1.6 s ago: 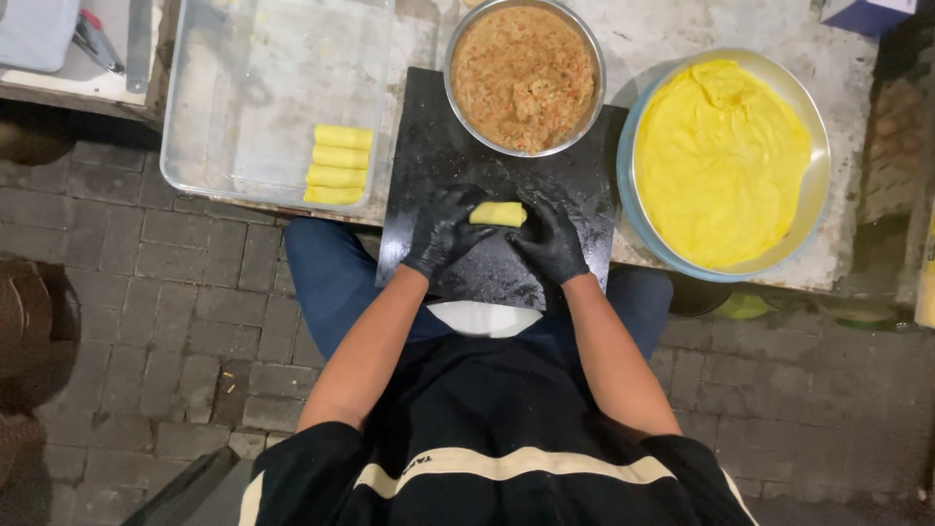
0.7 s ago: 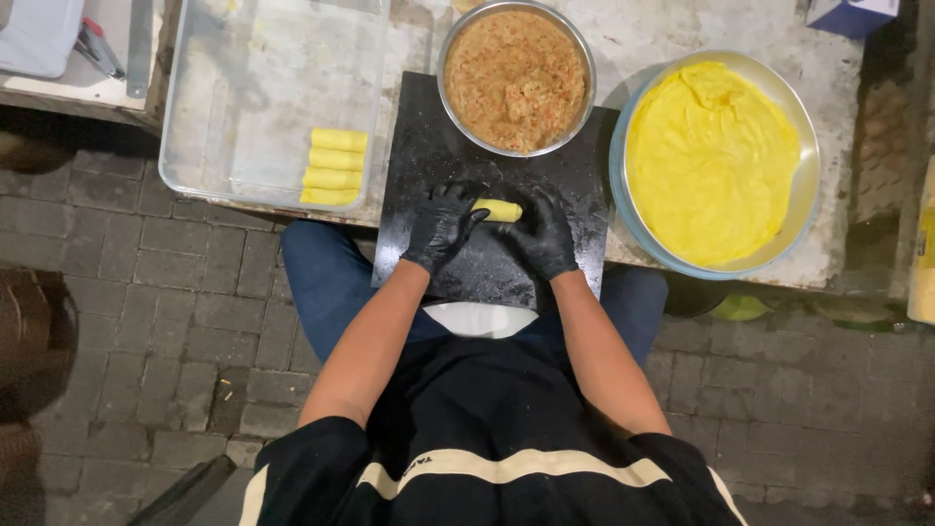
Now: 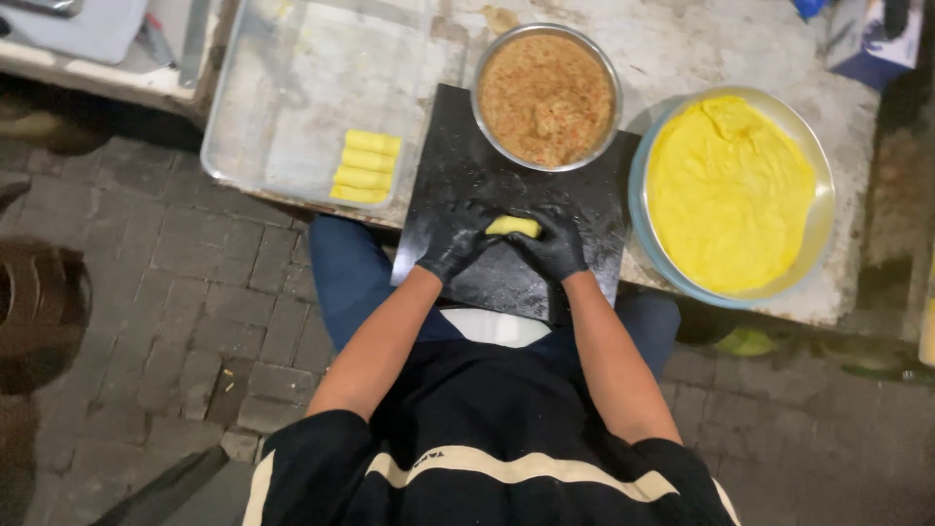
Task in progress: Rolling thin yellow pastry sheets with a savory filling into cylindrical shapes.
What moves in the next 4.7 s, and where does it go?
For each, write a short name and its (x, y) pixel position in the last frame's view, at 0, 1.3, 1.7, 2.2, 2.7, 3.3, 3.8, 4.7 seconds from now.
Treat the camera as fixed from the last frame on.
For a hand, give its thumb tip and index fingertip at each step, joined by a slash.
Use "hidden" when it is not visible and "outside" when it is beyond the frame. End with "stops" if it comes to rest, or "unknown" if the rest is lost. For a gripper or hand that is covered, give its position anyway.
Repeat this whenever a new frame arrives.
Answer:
filled yellow pastry roll: (513, 226) (441, 200) (403, 137) (354, 94) (351, 116) (366, 123) stops
left hand: (500, 235)/(492, 220) (442, 235)/(437, 212) (444, 234)/(439, 218) (433, 234)/(427, 231) (425, 232)/(424, 226) (427, 232)/(425, 227) (444, 236)/(438, 223) (447, 230)/(447, 210)
right hand: (508, 234)/(519, 207) (418, 214)/(422, 192) (369, 151)/(376, 123) (348, 106)/(337, 83) (358, 137)/(347, 109) (377, 131)/(365, 113) (386, 143)/(392, 127) (721, 229)/(718, 212)

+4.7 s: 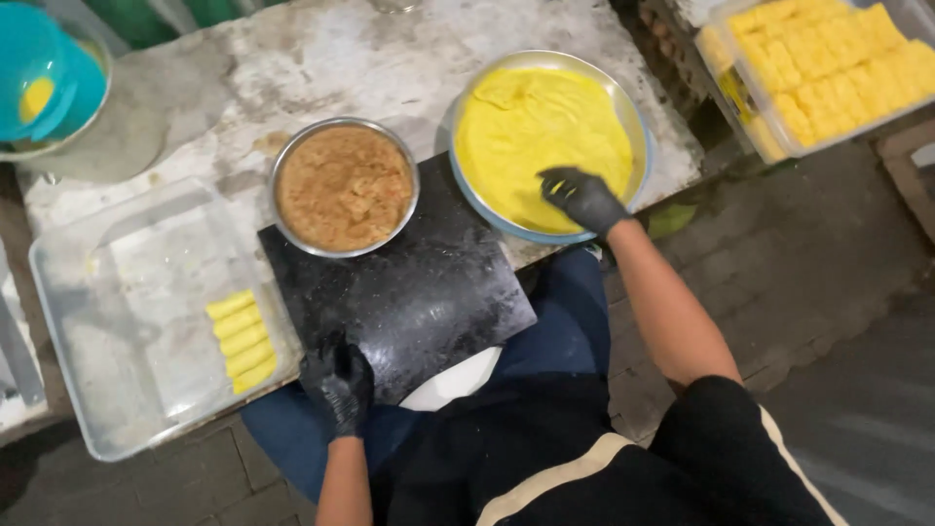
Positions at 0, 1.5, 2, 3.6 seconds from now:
left hand: (354, 345)/(341, 330) (355, 335)/(350, 318) (357, 326)/(354, 310) (355, 327)/(351, 311)
right hand: (550, 187)/(538, 176) (536, 89)/(525, 79) (540, 83)/(525, 78) (544, 81)/(530, 78)

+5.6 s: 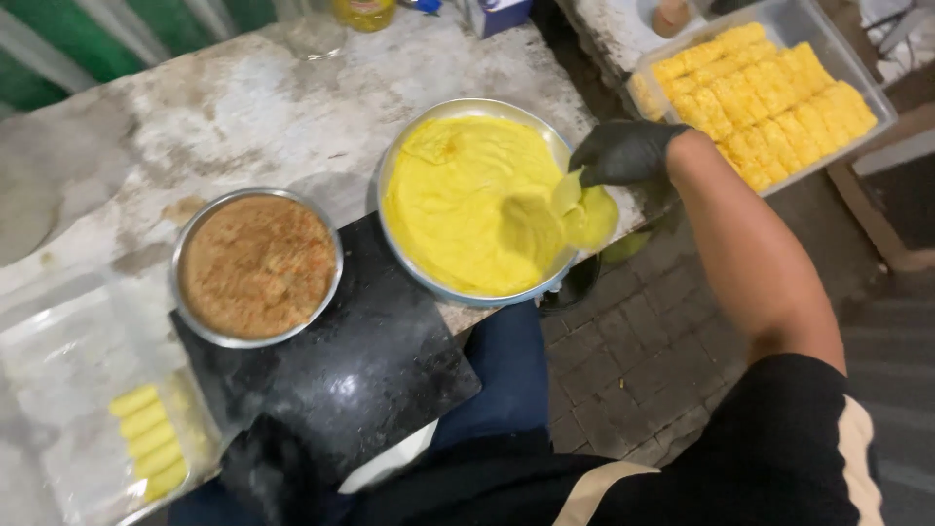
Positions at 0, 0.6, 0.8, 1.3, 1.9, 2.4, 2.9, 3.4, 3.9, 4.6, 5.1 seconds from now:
thin yellow pastry sheet: (584, 209) (397, 354) (350, 412) (301, 458) (311, 419) (328, 416) (310, 417) (314, 414) (328, 396) (303, 408) (301, 410)
left hand: (262, 439)/(199, 379) (351, 355)/(356, 328) (345, 405)/(334, 375) (306, 423)/(287, 414) (289, 410)/(277, 404) (316, 358)/(321, 336) (307, 355)/(301, 345) (300, 350)/(300, 345) (321, 351)/(307, 334) (327, 450)/(312, 413) (323, 432)/(300, 402)
right hand: (576, 190)/(569, 177) (437, 309)/(421, 301) (384, 360)/(373, 354) (339, 416)/(328, 385) (340, 361)/(341, 335) (358, 365)/(350, 350) (348, 370)/(351, 334) (362, 360)/(365, 327) (383, 348)/(383, 323) (368, 357)/(340, 335) (289, 322)/(270, 304)

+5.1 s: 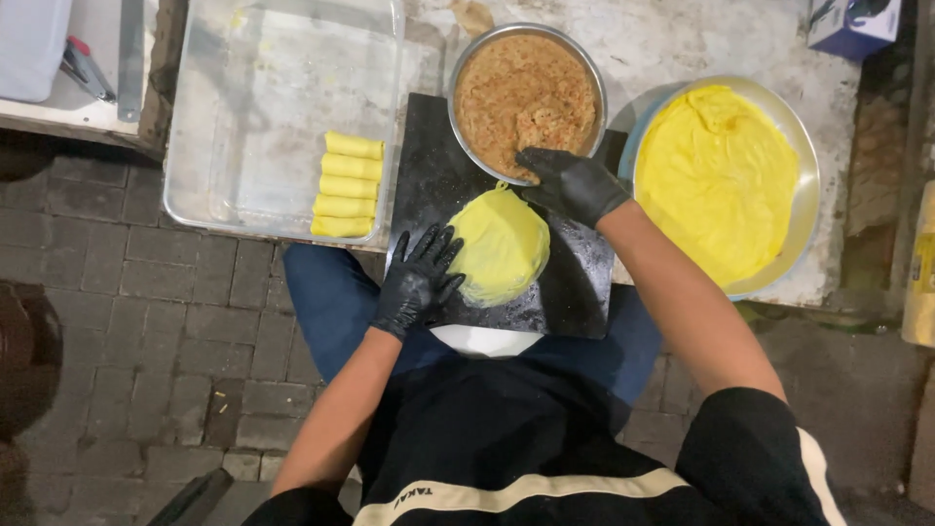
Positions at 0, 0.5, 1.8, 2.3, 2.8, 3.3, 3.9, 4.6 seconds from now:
portion of savory filling: hidden hidden (538, 174) (535, 170) (537, 178) (498, 271) stops
left hand: (464, 280)/(462, 243) (462, 280)/(460, 243) (459, 278)/(457, 243) (458, 278)/(457, 243) (458, 279)/(458, 242) (491, 277)/(497, 261) (487, 285)/(485, 266) (486, 290)/(489, 259)
right hand: (529, 174)/(516, 147) (525, 197)/(516, 163) (531, 199)/(525, 161) (530, 191)/(523, 168) (551, 188)/(540, 164) (501, 279)/(498, 260) (500, 293)/(498, 277) (510, 295)/(516, 276)

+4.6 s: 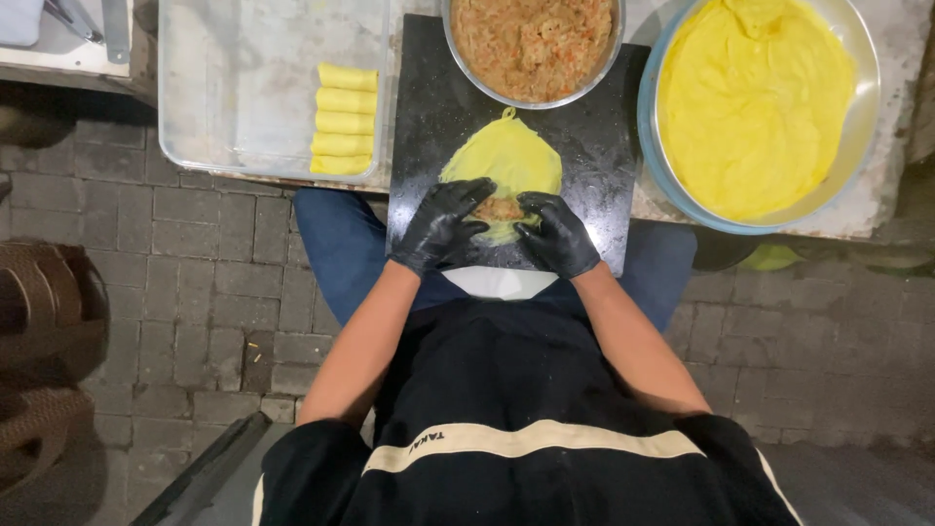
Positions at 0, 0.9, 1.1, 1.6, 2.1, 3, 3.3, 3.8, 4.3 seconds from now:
left hand: (492, 225)/(493, 191) (490, 222)/(491, 199) (481, 222)/(480, 194) (487, 246)/(477, 230) (491, 230)/(477, 229) (479, 184)/(472, 184) (502, 205)/(502, 188) (461, 207)/(463, 187) (512, 205)/(524, 185)
right hand: (515, 227)/(521, 207) (523, 230)/(520, 213) (537, 222)/(534, 202) (533, 217)/(535, 204) (515, 243)/(519, 217) (535, 192)/(532, 179) (509, 205)/(504, 187) (555, 218)/(559, 201) (556, 206)/(560, 195)

